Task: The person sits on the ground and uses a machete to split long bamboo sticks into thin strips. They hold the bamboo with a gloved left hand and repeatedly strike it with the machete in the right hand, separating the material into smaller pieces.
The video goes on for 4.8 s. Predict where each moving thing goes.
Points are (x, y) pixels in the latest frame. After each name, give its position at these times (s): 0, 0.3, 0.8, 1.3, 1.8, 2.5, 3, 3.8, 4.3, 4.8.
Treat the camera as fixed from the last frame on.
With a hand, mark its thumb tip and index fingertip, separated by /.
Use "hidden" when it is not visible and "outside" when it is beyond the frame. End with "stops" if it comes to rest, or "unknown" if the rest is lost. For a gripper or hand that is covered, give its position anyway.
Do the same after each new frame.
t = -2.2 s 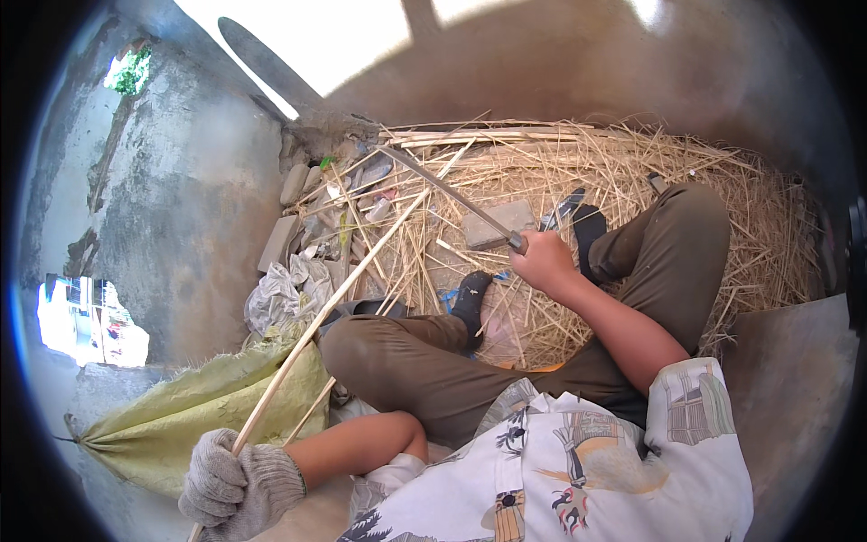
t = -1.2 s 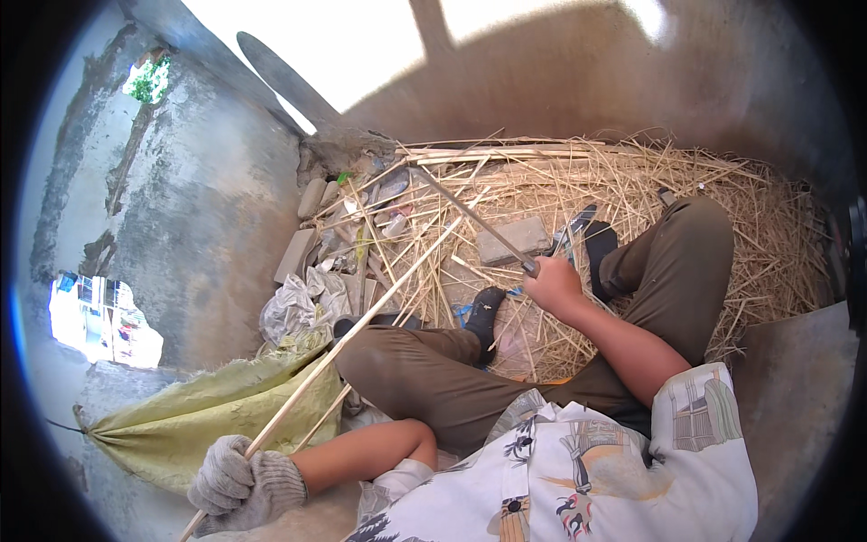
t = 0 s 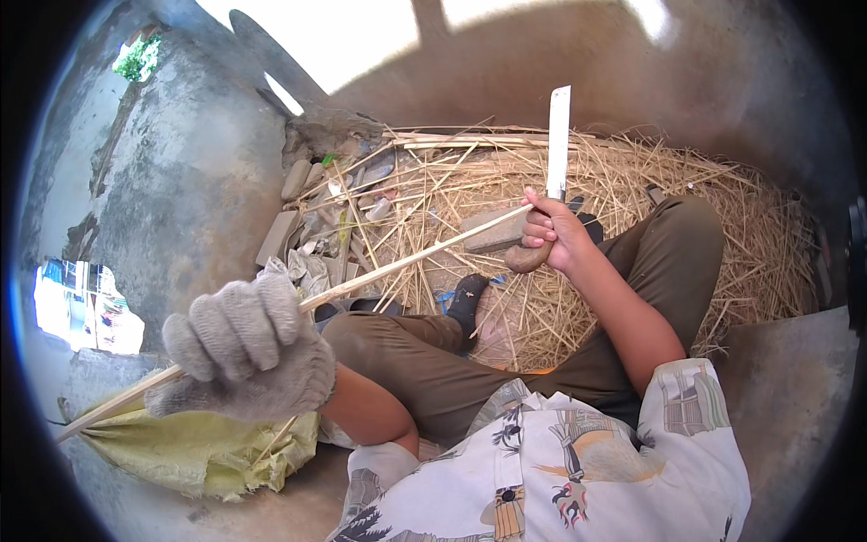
machete: (557, 176) (529, 170) (447, 217) (390, 254) (414, 225) (394, 258) (415, 212) (446, 179) (489, 181) (495, 169)
long bamboo strip: (322, 298) (318, 276) (326, 292) (325, 307) (338, 290) (328, 298) (345, 314) (353, 316) (365, 318) (308, 297)
left hand: (153, 412)/(216, 392) (216, 352)/(305, 317) (233, 432)/(295, 374) (239, 476)/(279, 411) (209, 443)/(266, 396) (221, 475)/(261, 425) (248, 529)/(272, 472) outside/(295, 515) outside/(274, 515) (207, 490)/(249, 427)
right hand: (528, 191)/(525, 206) (517, 229)/(522, 244) (495, 273)/(504, 275) (484, 277)/(492, 273) (501, 260)/(508, 247) (497, 260)/(506, 250) (494, 255)/(507, 253) (501, 245)/(512, 246) (518, 241)/(526, 246) (510, 243)/(517, 251)

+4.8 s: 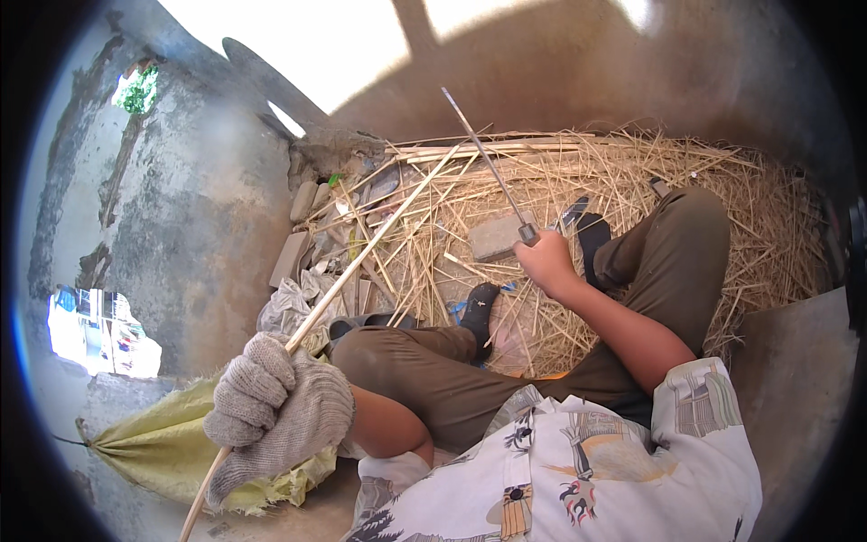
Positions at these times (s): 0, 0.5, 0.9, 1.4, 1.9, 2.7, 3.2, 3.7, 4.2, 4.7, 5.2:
machete: (496, 176) (446, 231) (406, 265) (400, 260) (410, 249) (426, 223) (446, 216) (467, 208) (495, 195) (458, 221) (450, 212)
long bamboo strip: (316, 314) (326, 325) (321, 320) (328, 320) (340, 306) (326, 330) (327, 333) (316, 331) (324, 335) (309, 333) (309, 339)
left hand: (223, 496)/(263, 437) (260, 516)/(287, 450) (247, 493)/(285, 433) (266, 519)/(295, 454) (255, 483)/(298, 416) (238, 523)/(274, 469) (229, 514)/(267, 482) (217, 524)/(252, 489) outside/(253, 509) (209, 499)/(249, 455) (239, 514)/(267, 472)
right hand: (516, 249)/(524, 256) (496, 285)/(505, 284) (490, 296)/(501, 288) (494, 300)/(503, 291) (493, 294)/(504, 289) (499, 276)/(508, 271) (504, 270)/(513, 264) (512, 263)/(520, 264) (529, 252)/(539, 256) (500, 273)/(510, 274) (505, 274)/(515, 272)

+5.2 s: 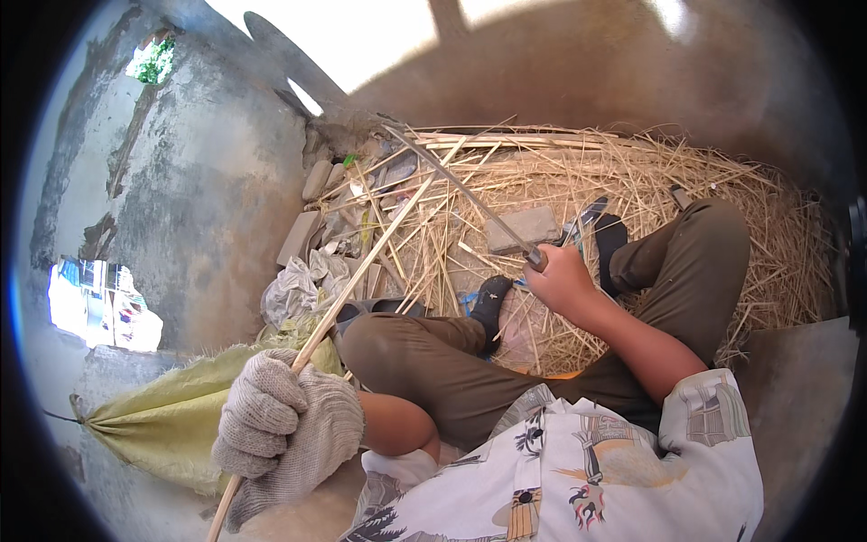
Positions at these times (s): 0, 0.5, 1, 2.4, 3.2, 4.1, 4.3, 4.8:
machete: (474, 201) (475, 205) (458, 236) (457, 205) (447, 240) (440, 241) (492, 212) (527, 204)
long bamboo strip: (325, 324) (337, 324) (336, 329) (347, 335) (341, 328) (326, 309) (327, 326) (310, 327)
left hand: (240, 509)/(272, 465) (242, 525)/(271, 470) (232, 500)/(272, 459) outside/(278, 507) (222, 526)/(261, 478) (195, 464)/(249, 421) (212, 511)/(250, 464) (213, 503)/(242, 467)
right hand: (526, 268)/(536, 267) (527, 269)/(534, 268) (523, 288)/(532, 283) (522, 269)/(531, 266) (524, 271)/(531, 267) (513, 280)/(522, 279) (530, 266)/(537, 268) (532, 268)/(540, 278)

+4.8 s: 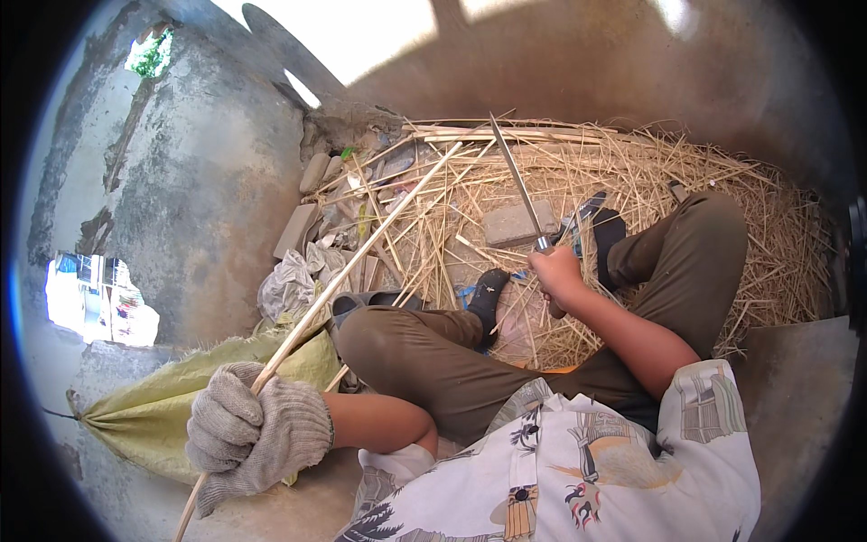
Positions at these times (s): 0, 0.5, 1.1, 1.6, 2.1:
machete: (524, 198) (435, 239) (438, 230) (448, 205) (434, 222)
long bamboo strip: (306, 321) (344, 315) (347, 314) (338, 312) (337, 317)
left hand: (210, 501)/(239, 464) outside/(268, 493) (226, 515)/(265, 475) (219, 497)/(253, 471) (214, 500)/(243, 477)
right hand: (529, 262)/(537, 273) (509, 281)/(517, 278) (510, 271)/(520, 269) (513, 265)/(520, 265) (517, 263)/(524, 259)

